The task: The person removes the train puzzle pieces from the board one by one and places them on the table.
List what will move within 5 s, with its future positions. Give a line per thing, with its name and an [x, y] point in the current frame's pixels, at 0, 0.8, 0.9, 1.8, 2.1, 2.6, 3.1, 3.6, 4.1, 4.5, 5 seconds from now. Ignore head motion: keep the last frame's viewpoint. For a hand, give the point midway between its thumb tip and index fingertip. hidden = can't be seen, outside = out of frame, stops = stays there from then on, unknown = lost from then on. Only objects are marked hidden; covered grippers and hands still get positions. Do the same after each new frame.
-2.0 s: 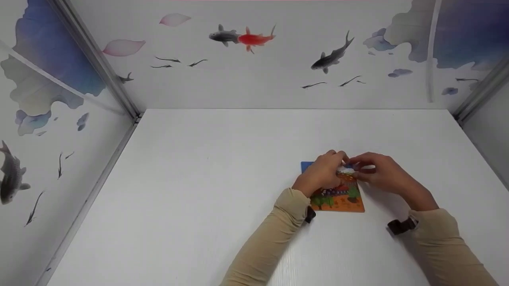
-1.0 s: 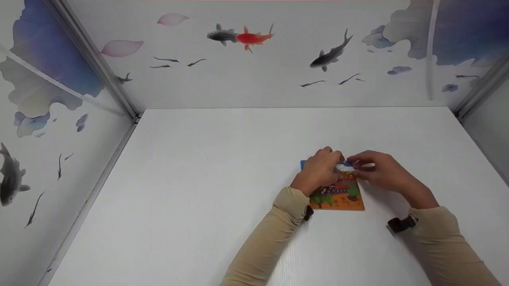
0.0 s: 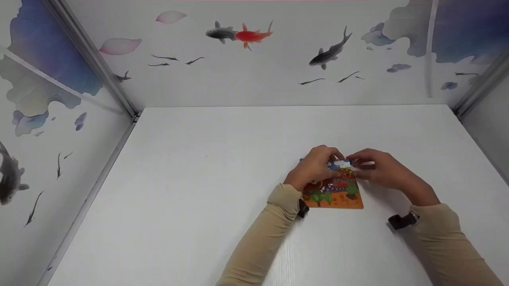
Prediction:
puzzle piece with cloud and red train carriage: [343, 168] [344, 167] [344, 167] [346, 167] [346, 167] [347, 167] [337, 156] [310, 157] [287, 160] [289, 165] [289, 165]
left hand: [345, 167] [346, 167] [346, 167] [349, 167] [348, 168] [348, 168] [340, 158] [314, 159] [293, 162] stops
right hand: [352, 167] [352, 168] [352, 168] [353, 168] [354, 167] [354, 169] [348, 171] [341, 173] [339, 177] [341, 176] [342, 174]

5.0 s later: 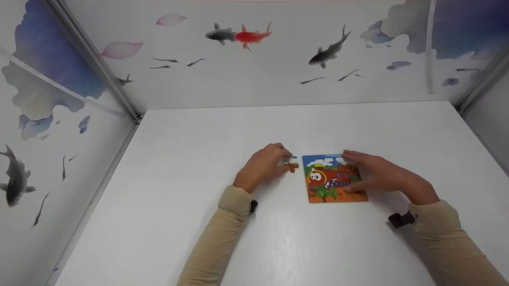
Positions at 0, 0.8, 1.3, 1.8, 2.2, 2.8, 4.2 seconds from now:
left hand: [293, 164] [294, 165] [303, 165] [319, 168] [325, 168] [328, 166] [330, 163]
right hand: [344, 172] [344, 173] [352, 161] stops

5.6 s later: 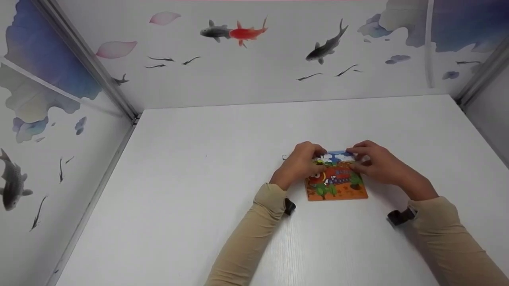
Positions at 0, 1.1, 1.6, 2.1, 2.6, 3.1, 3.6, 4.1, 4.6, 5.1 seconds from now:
puzzle piece with clouds, blue sky and green strip: [327, 159] [316, 144] [304, 144] [288, 150] [271, 151] [271, 159] stops
left hand: [330, 162] [317, 146] [307, 147] [291, 152] [275, 153] [271, 160] [271, 162] [272, 163] [272, 164] [282, 163]

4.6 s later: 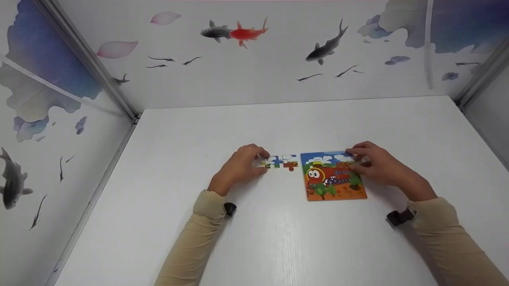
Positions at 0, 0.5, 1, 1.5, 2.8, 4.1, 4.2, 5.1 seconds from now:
left hand: [271, 164] [282, 163] [308, 172] [321, 172] [321, 164] [319, 162] [319, 161] [318, 156]

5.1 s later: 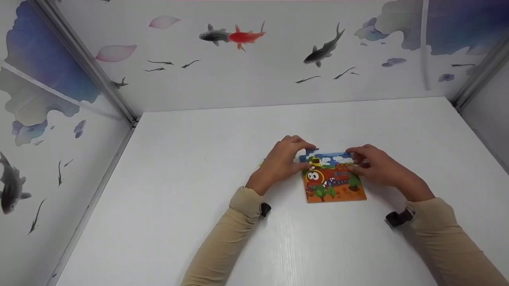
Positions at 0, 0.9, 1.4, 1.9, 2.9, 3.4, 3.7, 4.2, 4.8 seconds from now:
puzzle piece with sky and yellow train chimney: [311, 158] [286, 150] [273, 151] [258, 157] [255, 165] stops
left hand: [317, 158] [290, 152] [278, 154] [264, 158] [258, 167] stops

